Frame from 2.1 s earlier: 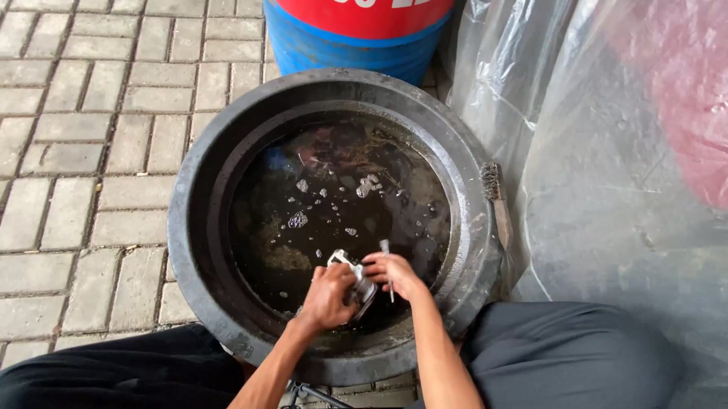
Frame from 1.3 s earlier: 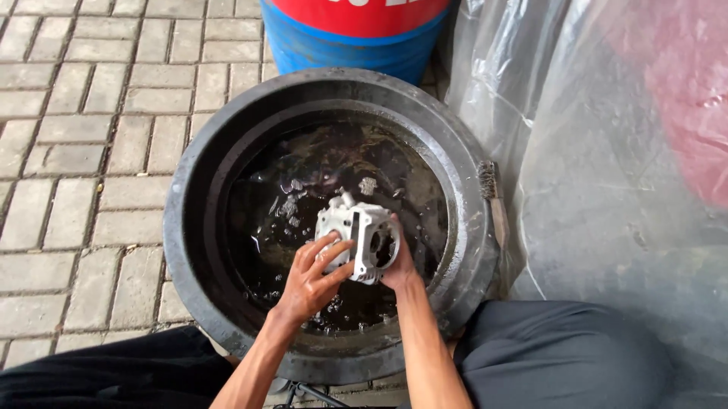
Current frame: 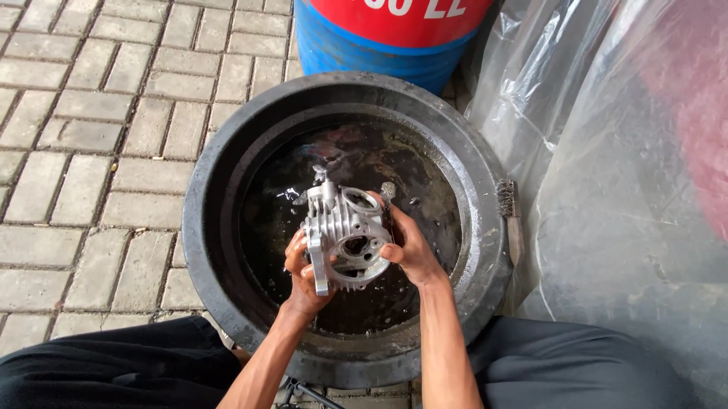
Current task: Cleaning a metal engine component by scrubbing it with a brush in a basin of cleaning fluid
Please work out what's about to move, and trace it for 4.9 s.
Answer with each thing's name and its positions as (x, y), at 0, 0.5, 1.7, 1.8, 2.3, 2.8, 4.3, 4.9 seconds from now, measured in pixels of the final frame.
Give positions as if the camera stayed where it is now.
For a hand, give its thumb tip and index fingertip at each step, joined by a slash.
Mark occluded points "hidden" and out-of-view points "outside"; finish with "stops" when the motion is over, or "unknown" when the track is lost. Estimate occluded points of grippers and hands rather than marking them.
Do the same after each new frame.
silver finned engine cylinder head: (346, 234) (364, 224) (329, 274) (327, 271) (334, 278) (342, 275) (336, 265) (337, 270)
small white toothbrush: hidden hidden hidden hidden hidden (360, 249) hidden (351, 284)
left hand: (339, 252)/(327, 255) (343, 251)/(352, 234) (313, 275)/(320, 251) (311, 271)/(318, 249) (322, 277)/(321, 251) (330, 277)/(332, 262) (332, 275)/(323, 255) (334, 282)/(326, 263)
right hand: (378, 255)/(363, 199) (403, 205)/(372, 224) (352, 260)/(336, 283) (353, 258)/(339, 281) (361, 266)/(362, 278) (366, 254)/(364, 261) (363, 291)/(365, 299) (358, 288)/(355, 297)

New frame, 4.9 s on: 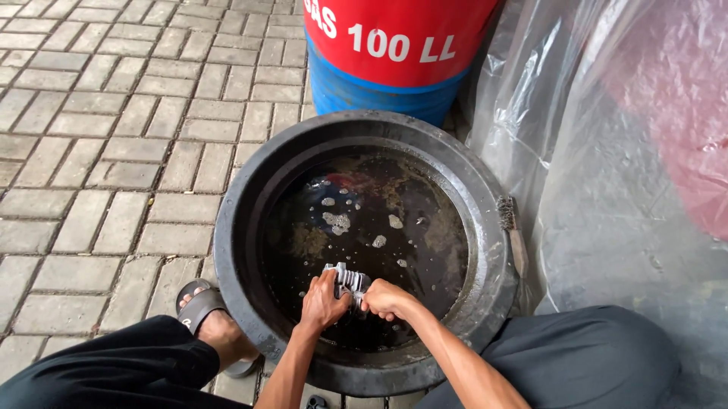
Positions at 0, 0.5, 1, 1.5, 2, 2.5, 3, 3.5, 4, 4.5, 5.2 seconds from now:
small white toothbrush: (362, 298) (367, 289) (372, 280) (364, 292) (368, 281) hidden hidden hidden (390, 262) (377, 275) (370, 288)
left hand: (346, 296)/(338, 279) (346, 297)/(340, 288) (351, 299)/(346, 283) (346, 297)/(344, 284) (349, 299)/(344, 285) (350, 296)/(344, 280) (351, 297)/(345, 286) (351, 297)/(345, 287) (359, 301)/(354, 288) (349, 291)/(344, 275) (350, 289)/(344, 270)
right hand: (368, 302)/(366, 310) (366, 291)/(373, 295) (385, 284)/(381, 298) (371, 295)/(372, 305) (372, 283)/(377, 295) (368, 294)/(374, 303) (368, 291)/(371, 298) (371, 288)/(371, 297) (397, 270)/(392, 273) (390, 269)/(385, 278) (381, 284)/(372, 292)

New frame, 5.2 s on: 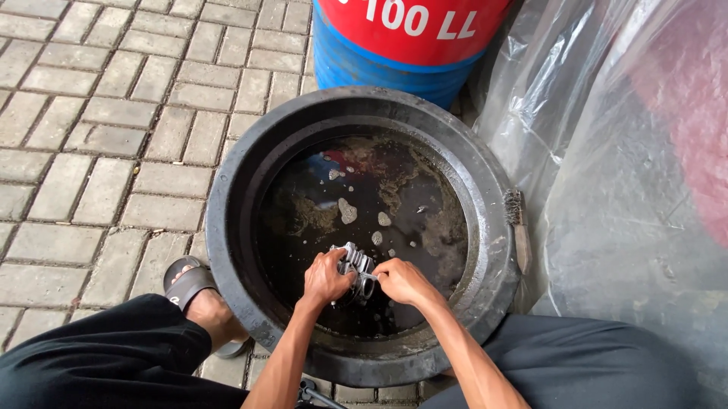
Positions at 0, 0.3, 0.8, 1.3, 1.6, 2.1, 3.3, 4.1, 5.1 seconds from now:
small white toothbrush: (372, 276) (374, 279) (368, 283) (373, 277) (375, 275) hidden hidden hidden (409, 236)
left hand: (351, 276)/(345, 257) (351, 277)/(346, 259) (351, 278)/(345, 258) (352, 279)/(347, 262) (353, 282)/(349, 268) (353, 282)/(349, 267) (351, 275)/(344, 261) (354, 279)/(348, 265) (358, 293)/(357, 271)
right hand: (384, 273)/(373, 281) (389, 277)/(382, 290) (381, 279)/(387, 297) (384, 280)/(381, 293) (381, 274)/(383, 284) (379, 283)/(379, 292) (378, 274)/(375, 278) (381, 278)/(380, 285) (420, 247)/(417, 254)

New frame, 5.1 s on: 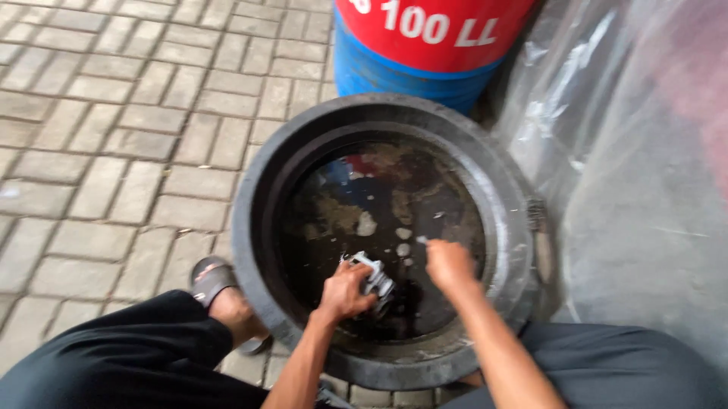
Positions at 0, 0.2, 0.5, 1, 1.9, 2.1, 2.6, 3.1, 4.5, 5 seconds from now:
small white toothbrush: (425, 242) (409, 253) (394, 290) (389, 289) (393, 269) hidden hidden hidden (399, 293) (429, 278)
left hand: (374, 297)/(373, 277) (373, 283)/(369, 266) (372, 287)/(366, 267) (372, 288)/(367, 269) (371, 289)/(366, 271) (371, 287)/(367, 270) (371, 287)/(366, 272) (370, 286)/(364, 269) (368, 274)/(357, 255) (368, 274)/(357, 257)
right hand: (436, 254)/(434, 260) (419, 259)/(417, 264) (411, 286)/(408, 300) (400, 286)/(408, 302) (399, 270)/(402, 281) (399, 273)/(399, 279) (401, 278)/(401, 286) (401, 275)/(401, 282) (414, 286)/(406, 286) (439, 291)/(432, 279)

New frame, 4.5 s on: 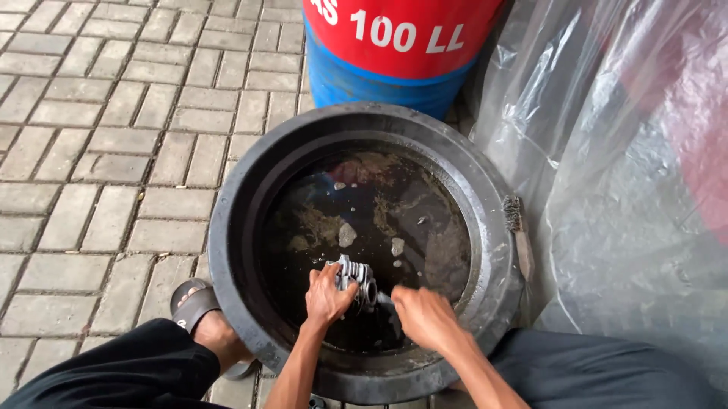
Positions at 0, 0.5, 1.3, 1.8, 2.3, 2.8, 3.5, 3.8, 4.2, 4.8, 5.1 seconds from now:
small white toothbrush: (387, 300) (417, 281) (378, 293) (372, 294) (374, 298) (379, 289) (381, 277) (379, 276) (376, 279) (378, 285) (379, 285)
left hand: (356, 280)/(344, 262) (356, 281)/(345, 264) (356, 287)/(345, 264) (358, 275)/(347, 266) (359, 278)/(349, 267) (358, 280)/(350, 268) (358, 276)/(352, 274) (359, 277)/(354, 275) stops
right hand: (401, 292)/(394, 292) (427, 294)/(420, 282) (387, 298)/(377, 299) (383, 304)/(376, 301) (378, 306)/(369, 299) (384, 297)/(374, 291) (394, 284)/(382, 277) (391, 287)/(379, 274) (387, 287)/(376, 278) (390, 290)/(391, 304) (386, 293)/(374, 293)

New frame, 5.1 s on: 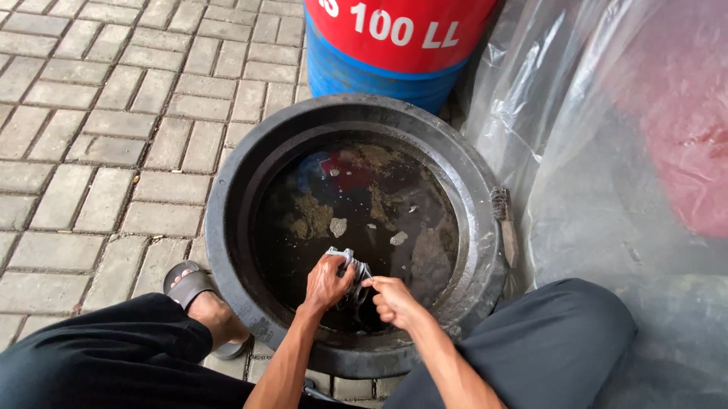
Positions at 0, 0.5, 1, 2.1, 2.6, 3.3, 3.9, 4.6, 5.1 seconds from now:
small white toothbrush: (370, 276) (370, 273) (367, 284) hidden (363, 287) (364, 284) (386, 285) (384, 284) (391, 268)
left hand: (352, 265)/(346, 270) (352, 270)/(345, 266) (352, 270)/(344, 273) (351, 273)/(345, 275) (351, 270)/(342, 265) (348, 265)/(344, 264) (340, 255)/(337, 263) (343, 262)/(340, 268) (342, 264)/(338, 271)
right hand: (376, 283)/(364, 284) (380, 281)/(368, 286) (373, 289)/(360, 296) (377, 288)/(374, 292) (374, 292)/(367, 302) (374, 289)/(368, 298) (378, 294)/(374, 305) (394, 270)/(384, 261) (400, 260)/(390, 251)

